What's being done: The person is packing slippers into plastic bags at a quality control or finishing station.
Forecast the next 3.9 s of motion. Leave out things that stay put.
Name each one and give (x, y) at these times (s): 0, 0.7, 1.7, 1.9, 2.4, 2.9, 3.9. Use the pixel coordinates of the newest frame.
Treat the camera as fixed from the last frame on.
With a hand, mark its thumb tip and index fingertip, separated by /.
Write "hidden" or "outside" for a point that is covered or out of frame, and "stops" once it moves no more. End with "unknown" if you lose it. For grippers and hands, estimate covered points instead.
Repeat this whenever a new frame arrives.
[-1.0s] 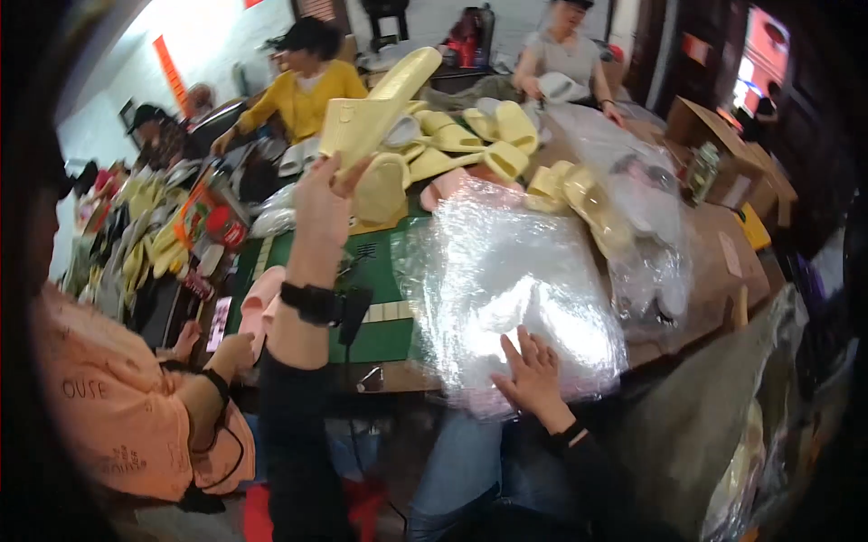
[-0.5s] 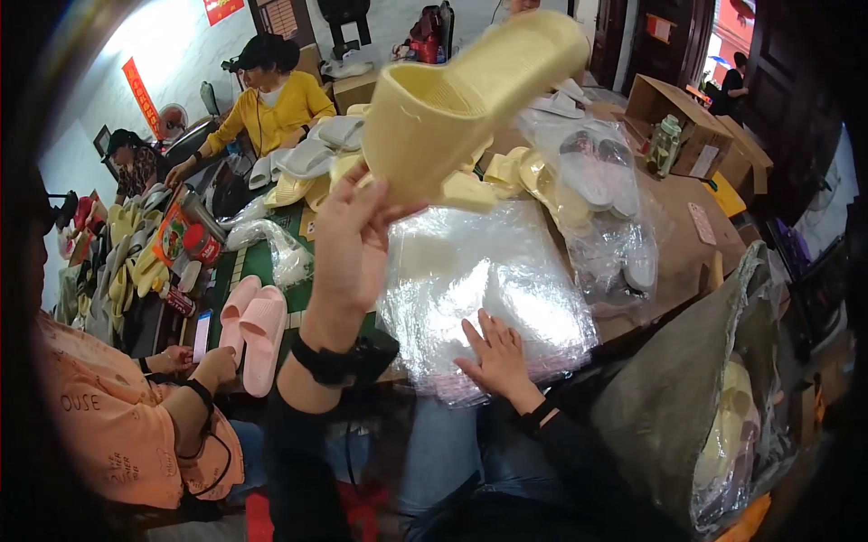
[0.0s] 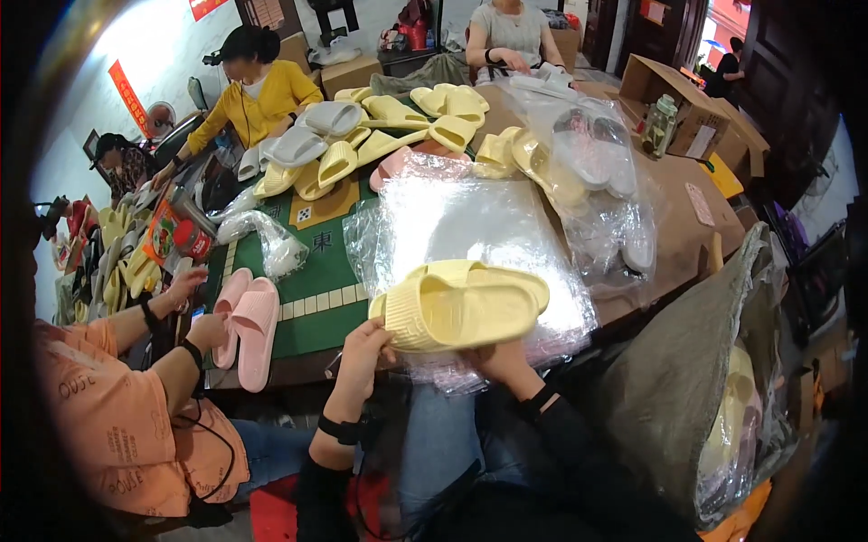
yellow ribbed slipper: (454, 314) (446, 346) (463, 352) (466, 368) (469, 432) (482, 409) (453, 280)
yellow ribbed slipper: (486, 280) (482, 289) (508, 275) (516, 299) (463, 365) (497, 349) (513, 268)
left hand: (389, 331)/(395, 322) (400, 355)/(401, 342) (461, 367)/(457, 334) (431, 348)/(440, 324) (432, 357)/(442, 335) (426, 307)/(425, 298) (500, 372)/(511, 343)
right hand: (458, 345)/(467, 315) (535, 327)/(536, 303) (501, 334)/(507, 309) (499, 355)/(506, 333) (486, 401)/(480, 384) (502, 384)/(505, 373) (484, 288)/(492, 265)

